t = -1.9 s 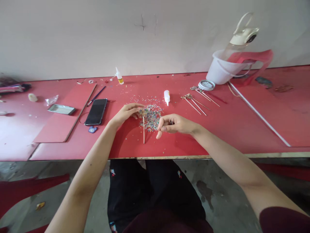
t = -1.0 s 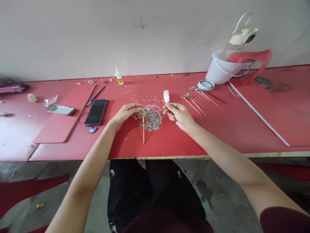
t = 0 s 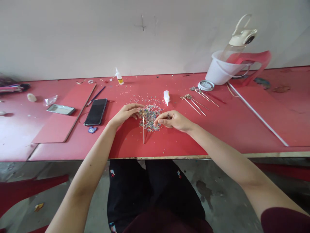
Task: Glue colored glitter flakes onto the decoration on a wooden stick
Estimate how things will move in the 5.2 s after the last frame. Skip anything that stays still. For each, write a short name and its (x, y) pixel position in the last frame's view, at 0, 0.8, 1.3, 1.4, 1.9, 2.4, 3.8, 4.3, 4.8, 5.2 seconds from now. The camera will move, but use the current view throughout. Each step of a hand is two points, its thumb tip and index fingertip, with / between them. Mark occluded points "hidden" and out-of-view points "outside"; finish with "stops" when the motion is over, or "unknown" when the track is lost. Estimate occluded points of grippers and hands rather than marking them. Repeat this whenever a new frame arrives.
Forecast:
right hand: (159, 121)/(156, 125) (159, 113)/(161, 118) (158, 114)/(154, 111) (159, 114)/(154, 112) (161, 111)/(158, 111) (164, 106)/(162, 104) (159, 113)/(159, 116) (158, 114)/(159, 117) (158, 113)/(159, 117) (159, 111)/(159, 116)

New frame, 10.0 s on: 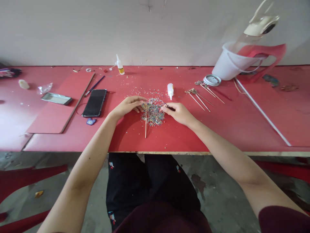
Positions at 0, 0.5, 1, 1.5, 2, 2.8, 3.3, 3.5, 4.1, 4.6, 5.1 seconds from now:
right hand: (161, 108)/(161, 113) (161, 108)/(160, 113) (161, 108)/(160, 112) (161, 107)/(160, 112) (164, 104)/(160, 102) (161, 110)/(161, 110) (162, 110)/(162, 111) (162, 110)/(162, 111) (157, 118)/(154, 117) (156, 120)/(155, 122) (155, 122)/(154, 123)

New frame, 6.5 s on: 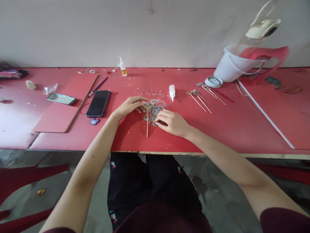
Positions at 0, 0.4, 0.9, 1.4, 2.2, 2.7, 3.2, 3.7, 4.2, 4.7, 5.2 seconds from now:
wooden stick with decoration: (147, 120) (147, 120) (147, 120) (147, 120) (147, 120) (148, 120) (147, 120) (146, 122) (147, 127) stops
left hand: (145, 103)/(149, 102) (145, 103)/(149, 102) (145, 103)/(149, 102) (145, 103)/(149, 102) (145, 103)/(149, 102) (146, 102)/(149, 102) (145, 103)/(149, 102) (147, 105)/(150, 104) (150, 109)/(154, 109) stops
right hand: (157, 122)/(156, 124) (157, 122)/(155, 124) (158, 122)/(157, 123) (158, 122)/(157, 124) (157, 122)/(156, 124) (157, 122)/(156, 123) (157, 121)/(156, 123) (161, 115)/(160, 116) (160, 116)/(158, 117) stops

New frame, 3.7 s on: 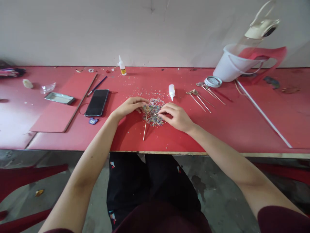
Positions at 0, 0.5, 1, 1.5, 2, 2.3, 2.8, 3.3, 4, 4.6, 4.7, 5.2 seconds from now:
left hand: (146, 104)/(149, 103) (150, 108)/(154, 109) (150, 109)/(154, 109) (149, 109)/(153, 109) (149, 108)/(153, 108) (148, 107)/(152, 107) (145, 102)/(148, 103) (145, 102)/(148, 103) (144, 102)/(147, 104) (144, 106)/(146, 108) stops
right hand: (160, 115)/(159, 116) (160, 116)/(158, 117) (158, 116)/(156, 118) (159, 116)/(157, 117) (160, 115)/(158, 115) (161, 112)/(160, 113) (162, 115)/(161, 116) (163, 113)/(162, 113) (163, 109)/(162, 109) (163, 111)/(161, 110) stops

